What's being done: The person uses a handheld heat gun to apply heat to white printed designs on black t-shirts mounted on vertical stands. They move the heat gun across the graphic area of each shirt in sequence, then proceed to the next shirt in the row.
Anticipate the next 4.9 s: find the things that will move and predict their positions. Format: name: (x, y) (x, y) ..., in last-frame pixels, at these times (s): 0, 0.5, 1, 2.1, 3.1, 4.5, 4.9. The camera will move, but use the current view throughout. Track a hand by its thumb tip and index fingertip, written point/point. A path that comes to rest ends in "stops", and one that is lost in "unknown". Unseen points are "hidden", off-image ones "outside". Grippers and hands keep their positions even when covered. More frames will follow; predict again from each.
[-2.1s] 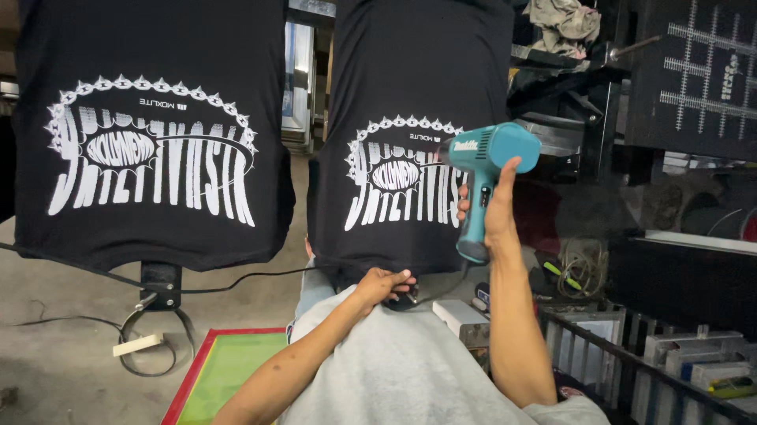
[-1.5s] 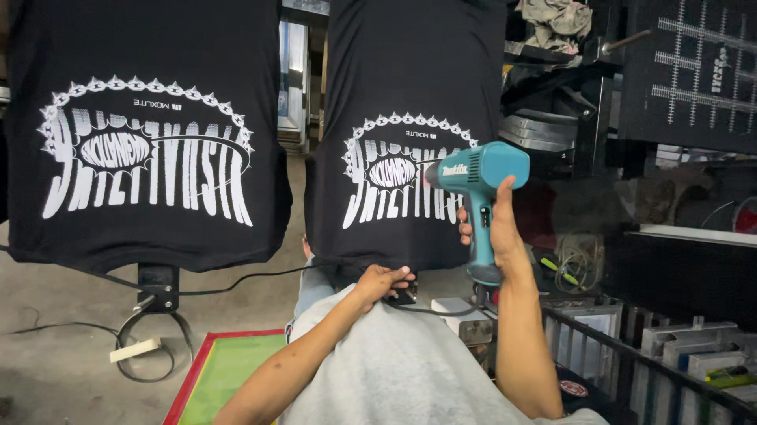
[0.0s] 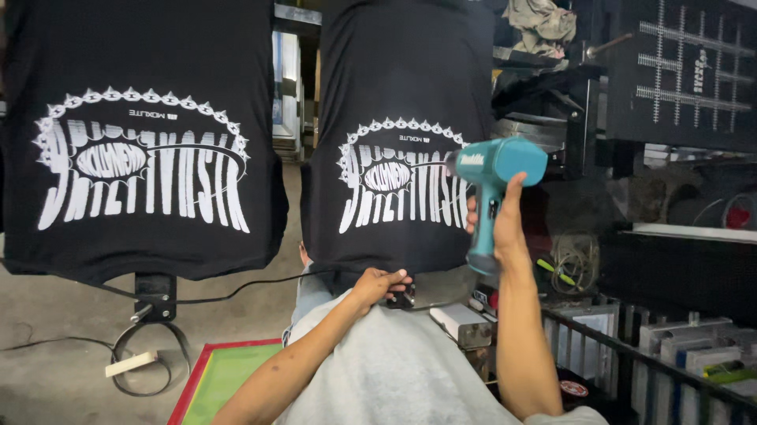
teal Makita heat gun: (491, 184) (460, 180) (452, 193) (451, 216) (449, 169) (436, 203) (431, 184)
left hand: (406, 271)/(405, 279) (406, 273)/(406, 280) (404, 273)/(404, 278) (403, 273)/(399, 279) (402, 272)/(399, 277) (388, 275)/(385, 282) (390, 277)/(380, 282)
right hand: (529, 174)/(470, 204) (499, 164)/(441, 195) (487, 175)/(432, 213) (480, 196)/(437, 233) (483, 155)/(431, 185) (468, 183)/(423, 223) (464, 168)/(416, 202)

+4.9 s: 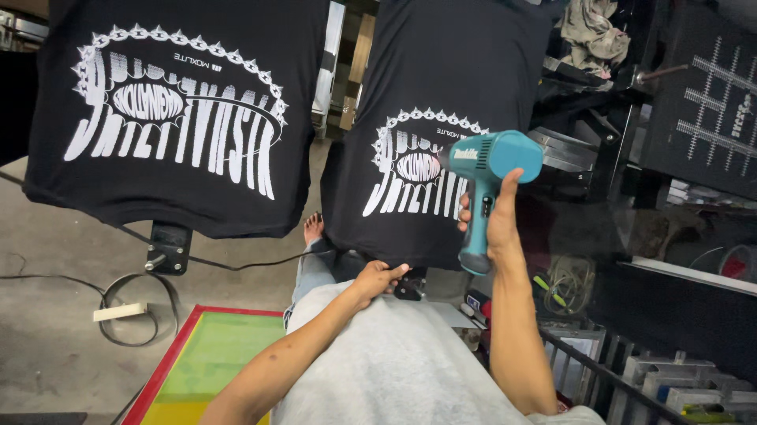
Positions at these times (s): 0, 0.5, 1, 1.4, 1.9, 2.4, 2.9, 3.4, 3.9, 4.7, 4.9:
teal Makita heat gun: (487, 179) (475, 199) (475, 182) (460, 191) (458, 184) (450, 189) (448, 186) (440, 196) (433, 188) (480, 243) (497, 242)
left hand: (409, 268)/(396, 271) (406, 267)/(402, 273) (407, 268)/(402, 274) (407, 269)/(399, 274) (407, 268)/(398, 273) (409, 268)/(400, 273) (406, 269)/(396, 272) (409, 268)/(395, 270) (407, 270)/(395, 271) (409, 271)/(402, 273) (391, 270)/(380, 270)
right hand: (528, 168)/(465, 195) (515, 186)/(455, 218) (518, 168)/(454, 200) (488, 178)/(442, 212) (488, 169)/(438, 201) (482, 174)/(433, 208) (485, 170)/(431, 203) (472, 177)/(422, 217) (458, 169)/(415, 210) (516, 238)/(459, 264) (532, 234)/(473, 259)

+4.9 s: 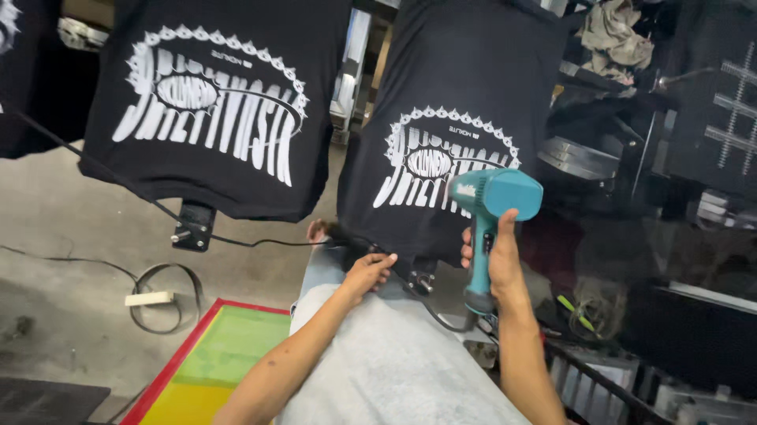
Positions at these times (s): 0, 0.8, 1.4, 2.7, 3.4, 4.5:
teal Makita heat gun: (488, 216) (455, 197) (440, 207) (421, 188) (405, 207) (385, 209)
left hand: (395, 257)/(386, 259) (386, 249)/(381, 259) (387, 258)/(387, 262) (231, 317)/(230, 322) (225, 307)/(229, 309) (222, 292)/(226, 295)
right hand: (521, 206)/(466, 235) (488, 188)/(433, 216) (473, 198)/(418, 224) (452, 179)/(405, 195) (426, 200)/(387, 234) (405, 201)/(367, 237)

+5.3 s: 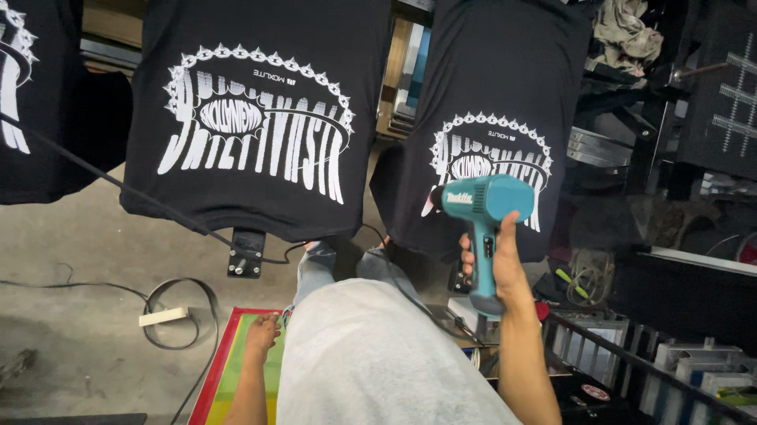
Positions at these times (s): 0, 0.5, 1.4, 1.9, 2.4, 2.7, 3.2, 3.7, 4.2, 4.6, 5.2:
teal Makita heat gun: (485, 221) (492, 210) (497, 187) (489, 177) (491, 157) (491, 146) (495, 137) (512, 127) (534, 125) (542, 123) (510, 149)
right hand: (518, 213)/(466, 247) (525, 204)/(474, 237) (532, 178)/(473, 192) (521, 166)/(465, 174) (523, 144)/(470, 156) (526, 133)/(470, 152) (536, 123)/(471, 142) (542, 113)/(489, 129) (565, 113)/(507, 131) (569, 110)/(515, 123) (535, 137)/(490, 150)

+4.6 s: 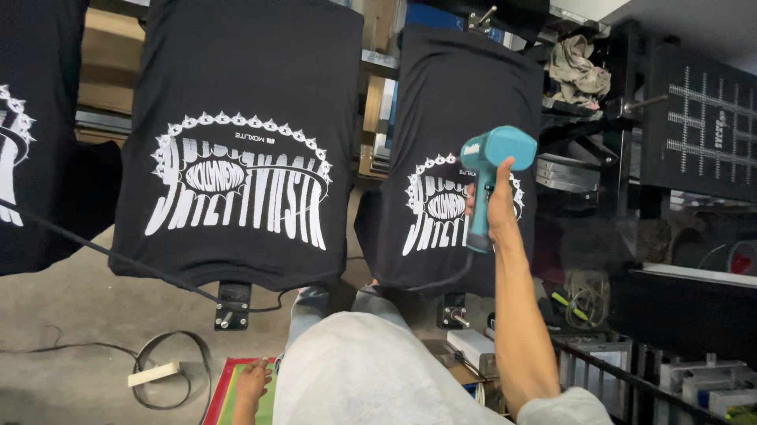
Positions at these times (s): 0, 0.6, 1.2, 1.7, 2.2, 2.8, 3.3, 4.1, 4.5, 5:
teal Makita heat gun: (492, 170) (467, 194) (467, 205) (467, 195) (476, 200) (489, 198) (489, 202) (506, 202) (513, 215) (511, 220)
right hand: (512, 159)/(470, 170) (485, 184)/(451, 195) (489, 195)/(447, 212) (493, 185)/(446, 202) (501, 190)/(457, 209) (514, 188)/(471, 214) (519, 192)/(468, 207) (533, 193)/(486, 209) (533, 207)/(493, 212) (544, 216)/(489, 216)

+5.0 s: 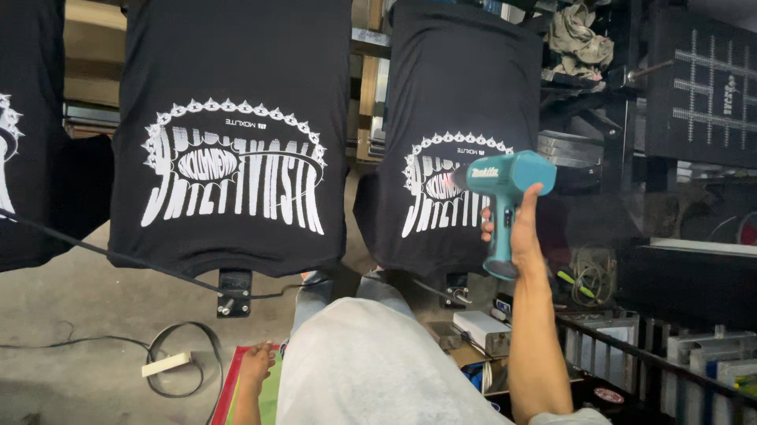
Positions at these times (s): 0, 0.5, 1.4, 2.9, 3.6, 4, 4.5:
teal Makita heat gun: (506, 194) (499, 207) (492, 210) (480, 213) (475, 233) (465, 254) (452, 252)
left hand: (270, 341)/(272, 345) (269, 346)/(273, 347) (268, 347)/(271, 348) (267, 351)/(269, 352) (289, 332)/(292, 330) (362, 304)/(359, 290) (383, 301)/(375, 286)
right hand: (540, 186)/(484, 191) (527, 196)/(477, 209) (523, 199)/(473, 215) (509, 206)/(463, 216) (507, 225)/(460, 260) (497, 246)/(447, 275) (475, 239)/(435, 275)

